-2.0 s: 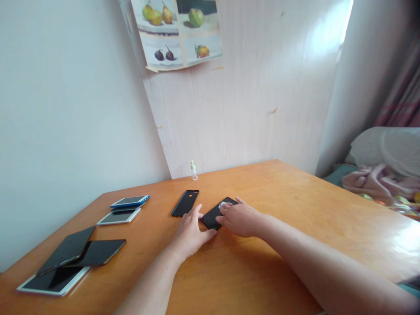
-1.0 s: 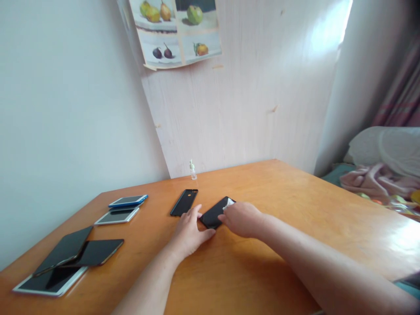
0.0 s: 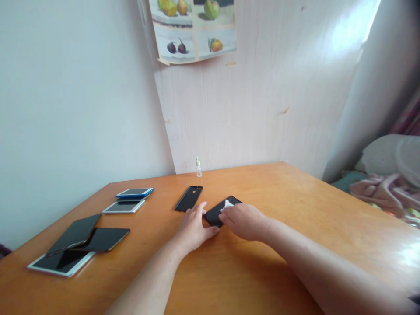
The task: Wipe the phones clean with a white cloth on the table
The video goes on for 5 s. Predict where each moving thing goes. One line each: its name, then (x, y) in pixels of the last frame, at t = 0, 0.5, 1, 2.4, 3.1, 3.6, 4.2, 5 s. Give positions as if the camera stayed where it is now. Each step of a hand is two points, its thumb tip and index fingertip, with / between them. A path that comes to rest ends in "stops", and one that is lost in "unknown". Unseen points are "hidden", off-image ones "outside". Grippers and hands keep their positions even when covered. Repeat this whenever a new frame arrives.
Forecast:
white cleaning cloth: (227, 206) (223, 204) (217, 203) (232, 207) (221, 215) (232, 203) (230, 203) (214, 219)
right hand: (225, 220)/(228, 222) (223, 217)/(219, 218) (220, 215)/(213, 209) (234, 218)/(233, 219) (225, 227)/(223, 227) (235, 200)/(232, 199) (232, 203)/(231, 207) (222, 216)/(219, 217)

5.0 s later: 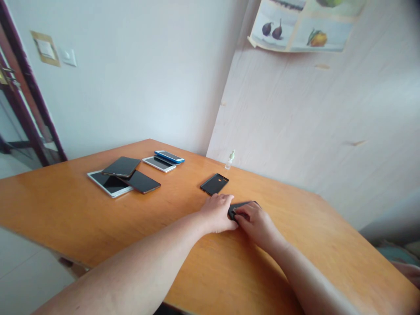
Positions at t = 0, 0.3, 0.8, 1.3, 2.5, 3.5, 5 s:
white cleaning cloth: (234, 213) (258, 207) (258, 208) (264, 210) (238, 205) (233, 205) hidden
right hand: (243, 214)/(238, 214) (259, 207)/(257, 209) (258, 208)/(256, 211) (264, 208)/(263, 211) (241, 215)/(235, 212) (240, 221)/(229, 211) (276, 214)/(276, 219)

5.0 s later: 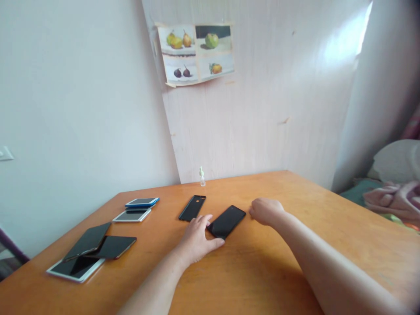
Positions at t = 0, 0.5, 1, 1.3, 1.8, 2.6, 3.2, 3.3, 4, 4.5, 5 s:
white cleaning cloth: hidden (261, 212) (261, 212) (261, 212) (261, 212) (239, 216) (220, 230) (215, 233) (233, 214) (223, 220) (228, 217)
black smartphone: (226, 222) (223, 223) (218, 215) (214, 208) stops
black phone case: (192, 207) (194, 207) (194, 207) (194, 199) (221, 209) (226, 228) (227, 226) (229, 226) (225, 231) stops
left hand: (221, 241)/(213, 217) (197, 220)/(196, 218) (193, 222)/(193, 222) (188, 210)/(188, 213) (207, 217)/(206, 221) (225, 247)/(215, 219) (226, 248)/(216, 216) (226, 247)/(217, 216) (228, 249)/(217, 216) stops
right hand: (252, 210)/(255, 214) (233, 223)/(237, 227) (228, 226)/(229, 231) (226, 232)/(221, 227) (252, 194)/(251, 199) (242, 212)/(239, 213) (230, 231)/(225, 234) (227, 231)/(222, 233) (236, 214)/(235, 215) (230, 221)/(227, 223) (236, 217)/(233, 218)

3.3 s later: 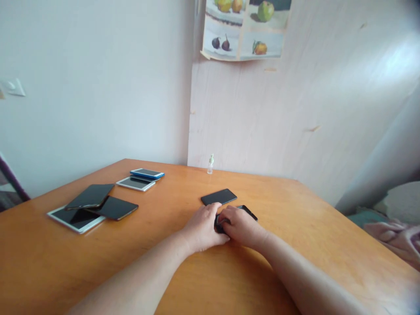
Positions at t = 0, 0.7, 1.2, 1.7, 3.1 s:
white cleaning cloth: (219, 220) (240, 207) (229, 210) (234, 209) (220, 208)
left hand: (226, 237)/(222, 205) (229, 239)/(223, 206) (227, 237)/(223, 205) (228, 240)/(222, 203) (215, 197)/(216, 202)
right hand: (229, 222)/(223, 223) (240, 208)/(239, 209) (234, 214)/(229, 214) (240, 211)/(236, 211) (231, 213)/(229, 210)

